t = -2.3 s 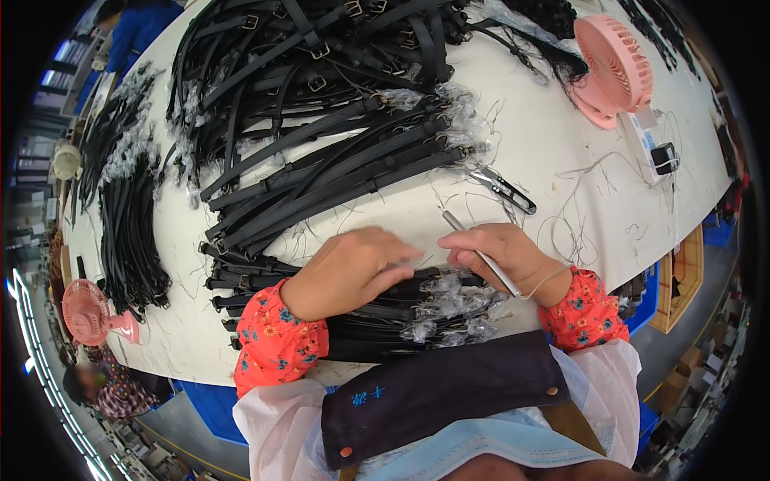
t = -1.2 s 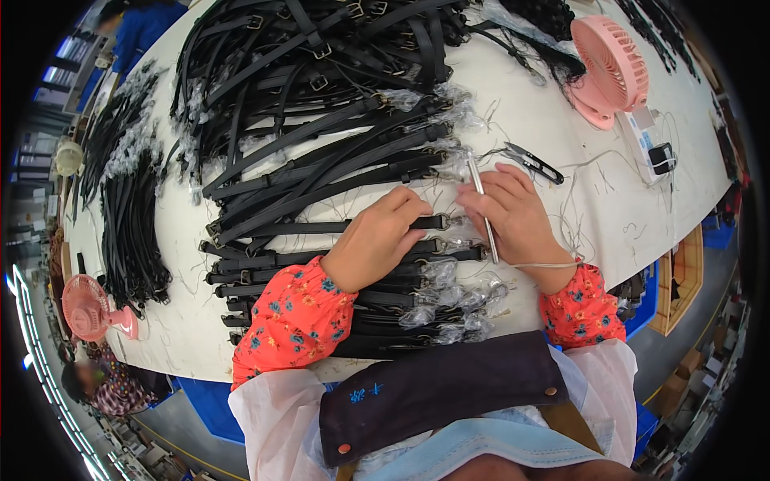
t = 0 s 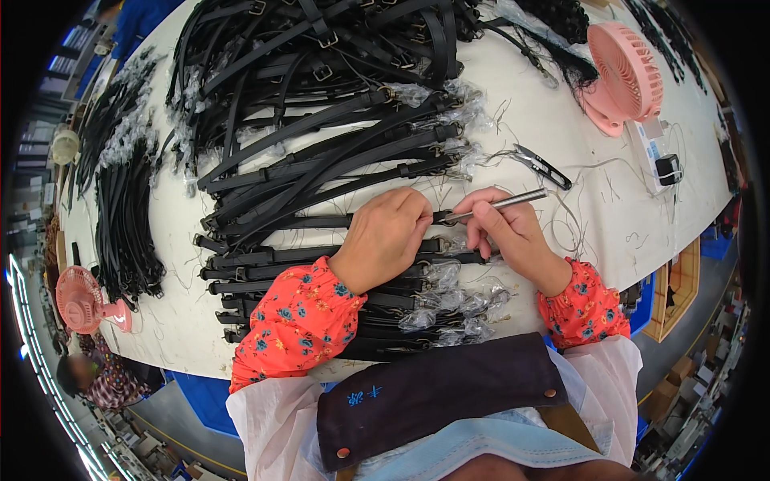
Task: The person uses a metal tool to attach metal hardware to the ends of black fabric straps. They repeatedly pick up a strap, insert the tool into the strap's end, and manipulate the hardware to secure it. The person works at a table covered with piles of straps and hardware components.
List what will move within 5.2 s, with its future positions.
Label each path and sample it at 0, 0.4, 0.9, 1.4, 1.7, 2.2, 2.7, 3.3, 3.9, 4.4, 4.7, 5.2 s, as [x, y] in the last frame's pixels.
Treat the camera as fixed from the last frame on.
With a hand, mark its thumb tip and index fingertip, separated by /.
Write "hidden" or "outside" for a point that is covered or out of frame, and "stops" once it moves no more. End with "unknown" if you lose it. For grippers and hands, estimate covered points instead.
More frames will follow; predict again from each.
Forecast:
silver corded pen tool: [500, 203] [501, 204] [512, 195] [499, 201] [500, 202] [503, 203] [468, 231] [480, 224] [481, 222] [484, 223] [475, 217] [391, 215]
black strap with metal clasps: [343, 221] [344, 221] [341, 222] [339, 222] [339, 223] [324, 223] [321, 224] [354, 220] [338, 221] [328, 223] [342, 223] [332, 227]
left hand: [423, 219]/[422, 215] [422, 220]/[422, 215] [425, 228]/[424, 195] [424, 212]/[424, 208] [425, 212]/[424, 208] [404, 214]/[406, 190] [398, 229]/[399, 212] [360, 231]/[371, 203] [324, 227]/[331, 211] [311, 214]/[312, 209] [325, 207]/[328, 209] [325, 208]/[328, 209]
right hand: [476, 203]/[456, 214] [475, 204]/[456, 218] [493, 190]/[468, 200] [477, 201]/[457, 212] unknown

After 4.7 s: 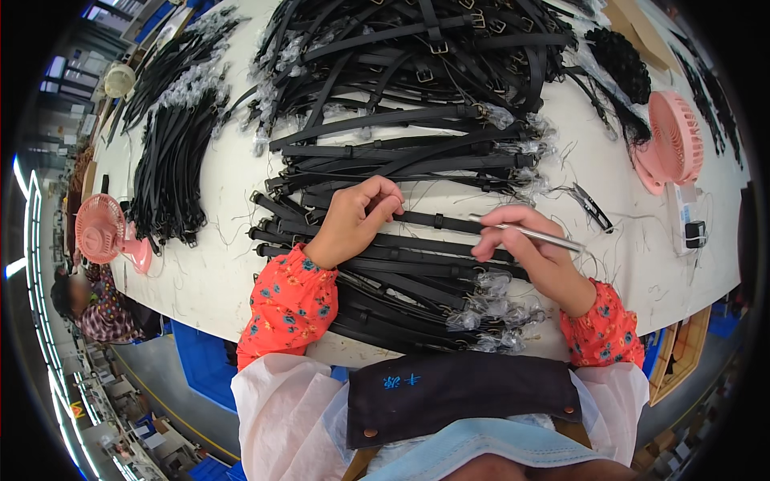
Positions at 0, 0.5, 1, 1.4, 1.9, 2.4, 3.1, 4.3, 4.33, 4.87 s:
silver corded pen tool: [537, 236] [461, 219] [457, 219] [511, 209] [508, 256] [504, 258] [498, 260] [565, 244] [560, 244] [543, 249]
black strap with metal clasps: [407, 218] [400, 218] [401, 216] [418, 218] [414, 215] [411, 219] [400, 227] [379, 233] stops
black strap with metal clasps: hidden hidden hidden hidden hidden hidden hidden [410, 191] [396, 196] [394, 209]
left hand: [395, 199]/[397, 201] [395, 200]/[397, 201] [391, 197]/[395, 198] [402, 226]/[413, 216] [400, 210]/[395, 213] [391, 192]/[385, 196] [251, 149]/[248, 123] [439, 203]/[455, 182] [439, 211]/[453, 187] [465, 247]/[481, 230]
right hand: [502, 235]/[482, 224] [439, 221]/[420, 219] [436, 220]/[419, 220] [492, 207]/[469, 206] [500, 257]/[485, 240] [501, 257]/[484, 240] [495, 265]/[481, 250] [549, 230]/[550, 221] [543, 233]/[543, 224] [525, 244]/[523, 220]

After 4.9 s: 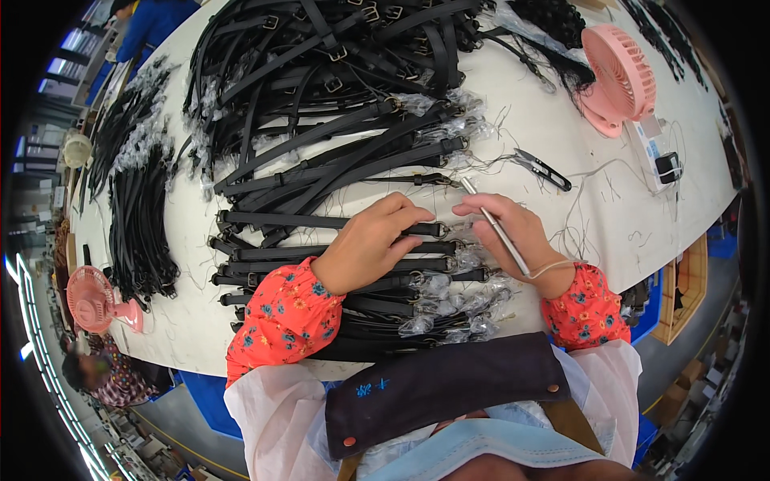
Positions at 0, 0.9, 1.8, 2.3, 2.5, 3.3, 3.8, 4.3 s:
silver corded pen tool: [496, 226] [488, 219] [492, 216] [488, 217] [492, 216] [503, 213] [507, 208] [499, 212]
left hand: [417, 242]/[428, 221] [419, 227]/[420, 222] [421, 224]/[424, 218] [423, 223]/[422, 218] [423, 223]/[422, 218] [411, 234]/[414, 225] [421, 235]/[424, 214] [422, 230]/[422, 224]
right hand: [475, 226]/[466, 202] [462, 221]/[447, 228] [465, 219]/[449, 223] [464, 218]/[447, 222] unknown

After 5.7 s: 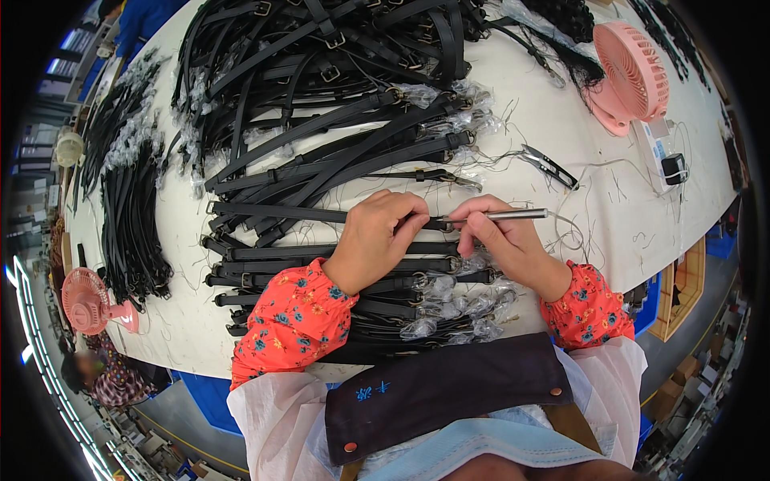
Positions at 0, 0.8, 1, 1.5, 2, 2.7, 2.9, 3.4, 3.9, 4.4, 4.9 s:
silver corded pen tool: [497, 215] [494, 214] [499, 219] [469, 230] [486, 235] [494, 247] [513, 231] [507, 224] [494, 206] [474, 215] [472, 216]
black strap with metal clasps: [330, 215] [331, 216] [327, 218] [313, 222] [333, 212] [348, 210] [358, 224] [371, 227] [381, 228] stops
left hand: [422, 219]/[421, 215] [420, 214]/[418, 211] [415, 208]/[412, 205] [385, 176]/[384, 180] [308, 150]/[307, 152] [178, 159]/[178, 160] [154, 175]/[155, 177] [388, 237]/[395, 206] [398, 229]/[399, 221] [396, 215]/[397, 210] [394, 214]/[396, 207]
right hand: [470, 218]/[452, 217] [469, 216]/[450, 215] [471, 219]/[453, 212] [450, 235]/[437, 214] [487, 234]/[465, 217] [491, 245]/[472, 232] [509, 227]/[494, 212] [506, 219]/[491, 204] [466, 211]/[446, 207] [448, 220]/[430, 222] [446, 222]/[428, 222]

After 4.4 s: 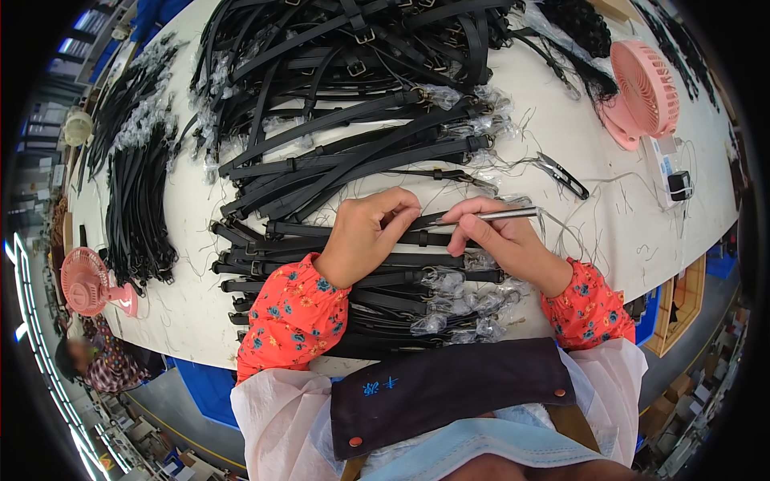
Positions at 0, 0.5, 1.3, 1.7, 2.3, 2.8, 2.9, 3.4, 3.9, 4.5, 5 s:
silver corded pen tool: [488, 216] [486, 218] [509, 212] [519, 209] [529, 206] [553, 198] [553, 196] [547, 200] [538, 202] [506, 218] [496, 278]
black strap with metal clasps: [397, 225] [398, 225] [415, 220] [420, 213] [420, 209] [415, 215] [414, 211] [418, 210] [398, 218] [399, 217] [412, 288]
left hand: [412, 212]/[413, 207] [410, 211]/[412, 205] [410, 230]/[417, 215] [409, 224]/[414, 215] [404, 222]/[411, 211] [415, 224]/[420, 204] [412, 221]/[419, 200] [409, 215]/[411, 209] [381, 188]/[381, 165] [407, 221]/[413, 211] [406, 284]/[412, 274]
right hand: [464, 219]/[445, 221] [462, 222]/[443, 221] [497, 214]/[487, 201] [507, 216]/[503, 200] [510, 212]/[508, 193] [520, 202]/[521, 178] [520, 201]/[522, 176] [515, 204]/[516, 183] [509, 207]/[510, 187] [500, 223]/[486, 211] [476, 290]/[488, 282]

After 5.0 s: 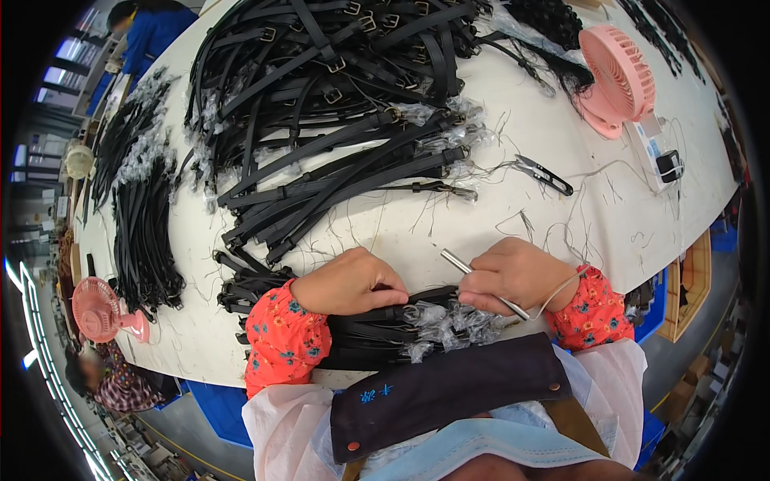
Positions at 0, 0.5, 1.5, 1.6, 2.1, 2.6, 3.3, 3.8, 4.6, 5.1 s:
silver corded pen tool: [484, 283] [485, 250] [474, 231] [484, 221] [518, 204] [486, 225] [525, 192] [507, 214] [514, 214] [518, 214]
black strap with metal clasps: hidden [360, 195] [366, 226] [370, 222] [358, 227] [377, 225] [358, 230] [348, 230] stops
left hand: [399, 296]/[404, 286] [386, 205]/[394, 184] [374, 224]/[375, 189] [376, 220]/[380, 185] [440, 236]/[444, 210] [387, 235]/[395, 213] [436, 224]/[438, 217] [422, 207]/[420, 208] [424, 207]/[420, 208] [426, 236]/[434, 217]
right hand: [464, 296]/[476, 288] [461, 255]/[464, 249] [470, 242]/[460, 229] [476, 228]/[468, 216] [489, 215]/[483, 184] [472, 222]/[467, 205] [512, 186]/[484, 196] [484, 217]/[465, 219] unknown

